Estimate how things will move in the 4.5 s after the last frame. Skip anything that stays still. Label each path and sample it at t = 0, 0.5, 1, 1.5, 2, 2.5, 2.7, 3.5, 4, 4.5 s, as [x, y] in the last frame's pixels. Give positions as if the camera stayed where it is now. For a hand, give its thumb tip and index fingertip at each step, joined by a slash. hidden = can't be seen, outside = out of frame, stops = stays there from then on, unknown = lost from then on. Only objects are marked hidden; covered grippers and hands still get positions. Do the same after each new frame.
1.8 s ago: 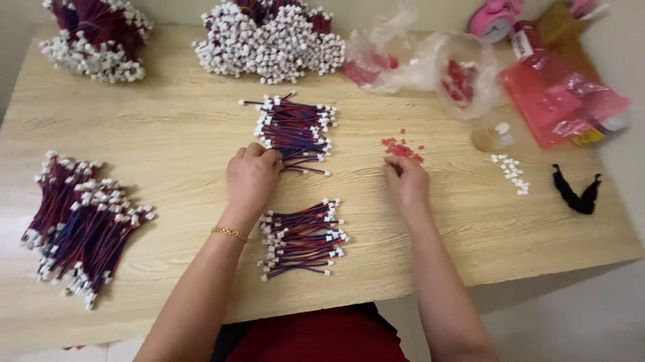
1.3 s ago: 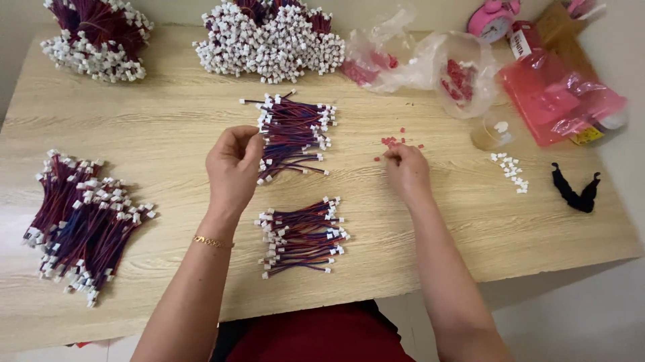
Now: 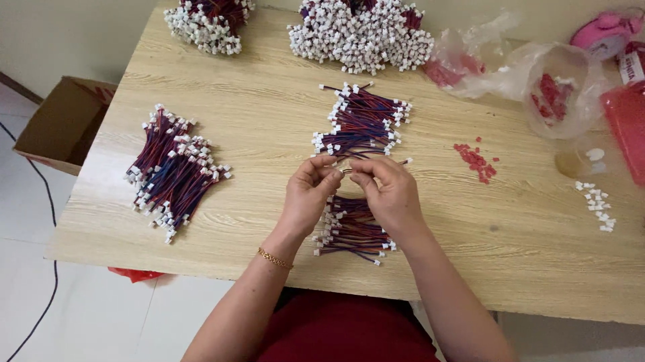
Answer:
red and blue wire with white connectors: [375, 169] [373, 181] [370, 182] [371, 186] [374, 190] [372, 192] [371, 186] [373, 191] [375, 196] [367, 198]
small red plastic clip: hidden hidden [350, 176] [354, 182] [356, 184] [353, 190] [353, 182] [353, 189] hidden hidden
left hand: [339, 174]/[334, 161] [342, 181]/[337, 163] [345, 176]/[340, 159] [351, 183]/[348, 160] [352, 186]/[351, 163] [349, 191]/[348, 168] [345, 184]/[343, 162] [349, 190]/[347, 169] [352, 204]/[354, 180] [317, 158]/[324, 152]
right hand: [350, 172]/[347, 164] [347, 182]/[350, 175] [350, 177]/[351, 169] [353, 184]/[353, 181] [358, 186]/[357, 179] [353, 190]/[354, 185] [352, 183]/[350, 178] [354, 192]/[352, 189] [352, 203]/[350, 197] [351, 200]/[341, 198]

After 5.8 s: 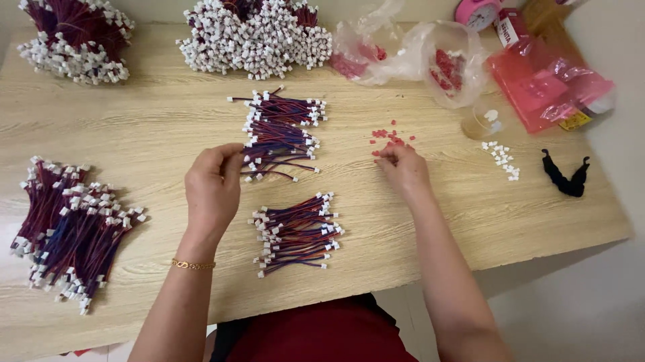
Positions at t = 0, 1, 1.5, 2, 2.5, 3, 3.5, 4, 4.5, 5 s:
red and blue wire with white connectors: [274, 149] [260, 170] [276, 172] [281, 190] [287, 193] [292, 194] [293, 196] [293, 199] [300, 210] [299, 211]
left hand: [238, 156]/[240, 146] [227, 181]/[225, 170] [246, 190]/[244, 181] [259, 195]/[260, 186] [264, 199]/[265, 190] [269, 200]/[271, 192] [273, 201]/[274, 194] [270, 203]/[271, 195] [273, 210]/[265, 193] [272, 213]/[263, 192]
right hand: [380, 164]/[381, 156] [375, 152]/[376, 151] [365, 164]/[368, 164] [278, 201]/[277, 195] [284, 203]/[281, 194] [288, 204]/[285, 192] [294, 200]/[291, 192] [283, 212]/[283, 196] [277, 215]/[273, 210] [274, 218]/[269, 211]

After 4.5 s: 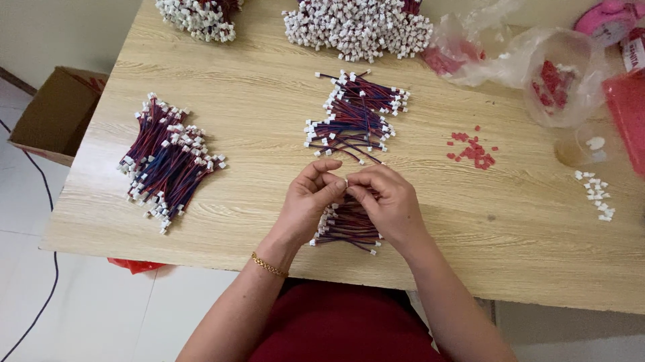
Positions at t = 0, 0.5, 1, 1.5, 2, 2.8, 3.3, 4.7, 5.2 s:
red and blue wire with white connectors: hidden hidden hidden [334, 154] [341, 155] [365, 169] [372, 175] [369, 201] [369, 204]
left hand: [343, 182]/[338, 165] [343, 184]/[338, 162] [319, 175]/[325, 162] [308, 149]/[309, 146] [307, 150]/[313, 149] [331, 170]/[335, 163] [333, 174]/[337, 165] [347, 195]/[343, 177] [346, 200]/[342, 176]
right hand: [348, 186]/[346, 180] [346, 189]/[342, 181] [338, 192]/[336, 186] [460, 167]/[464, 158] [462, 158]/[463, 156] [451, 156]/[452, 151] [434, 169]/[439, 160] [350, 198]/[347, 191] [353, 203]/[347, 194]

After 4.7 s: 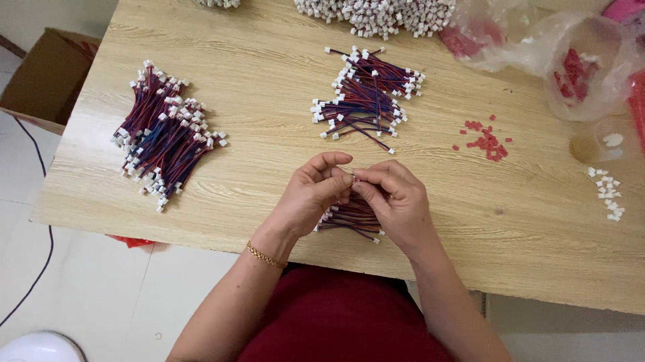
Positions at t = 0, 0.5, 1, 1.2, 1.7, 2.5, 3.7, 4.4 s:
red and blue wire with white connectors: [375, 185] [375, 189] [368, 183] [366, 172] hidden hidden hidden hidden
red and blue wire with white connectors: [367, 135] [367, 135] [367, 135] [367, 135] [371, 129] [369, 151] [379, 168] [379, 177]
left hand: [352, 178]/[348, 159] [351, 184]/[348, 158] [339, 159]/[349, 146] [340, 124]/[345, 115] [342, 121]/[342, 116] [337, 147]/[338, 142] [350, 160]/[348, 145] [355, 176]/[352, 152]
right hand: [356, 181]/[353, 173] [358, 187]/[352, 177] [349, 180]/[346, 173] [385, 169]/[381, 163] [454, 148]/[459, 144] [411, 156]/[406, 144] [358, 161]/[353, 152] [359, 178]/[357, 172]

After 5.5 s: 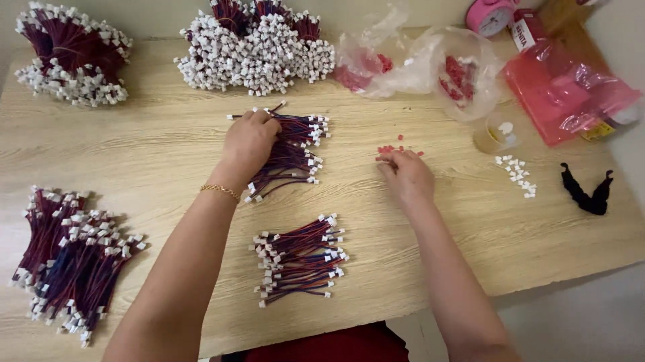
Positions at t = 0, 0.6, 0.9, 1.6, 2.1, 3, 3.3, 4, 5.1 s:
red and blue wire with white connectors: [294, 141] [275, 193] [274, 213] [281, 237] [293, 247] [296, 239] hidden hidden hidden
red and blue wire with white connectors: hidden hidden [272, 196] [272, 196] [272, 196] [285, 193] [293, 204] [275, 212] [286, 246]
left hand: [274, 135]/[274, 131] [245, 202]/[242, 193] [243, 227]/[243, 215] [254, 243]/[247, 225] [266, 245]/[259, 227] [258, 213]/[261, 202] [265, 206]/[261, 201] [254, 224]/[248, 214] [266, 242]/[259, 224]
right hand: [381, 168]/[382, 160] [364, 176]/[368, 175] [280, 237]/[274, 230] [255, 254]/[252, 247] [268, 253]/[262, 247] [308, 222]/[305, 217] [406, 191]/[405, 181] [386, 172]/[383, 174] [264, 253]/[259, 247]

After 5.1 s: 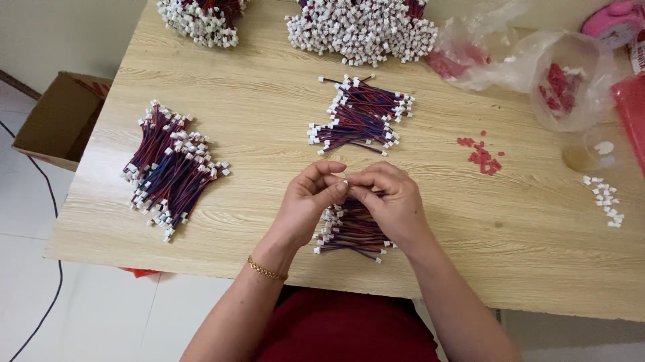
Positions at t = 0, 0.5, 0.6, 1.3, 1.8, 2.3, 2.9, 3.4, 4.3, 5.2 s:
red and blue wire with white connectors: [358, 144] [358, 144] [358, 144] [358, 144] [360, 147] [359, 151] [361, 144] [374, 174] [382, 194] hidden
left hand: [345, 183]/[341, 167] [352, 202]/[351, 179] [355, 202]/[356, 183] [336, 145]/[335, 139] [335, 147]/[335, 146] [333, 149]/[333, 142] [335, 145]/[331, 138] [340, 169]/[340, 162] [354, 187]/[350, 168] [324, 162]/[318, 154]
right hand: [347, 188]/[346, 180] [352, 200]/[352, 193] [352, 202]/[352, 195] [470, 175]/[468, 165] [476, 172]/[474, 163] [448, 157]/[450, 155] [451, 160]/[459, 153] [353, 174]/[353, 170] [363, 193]/[356, 186] [448, 178]/[448, 169]

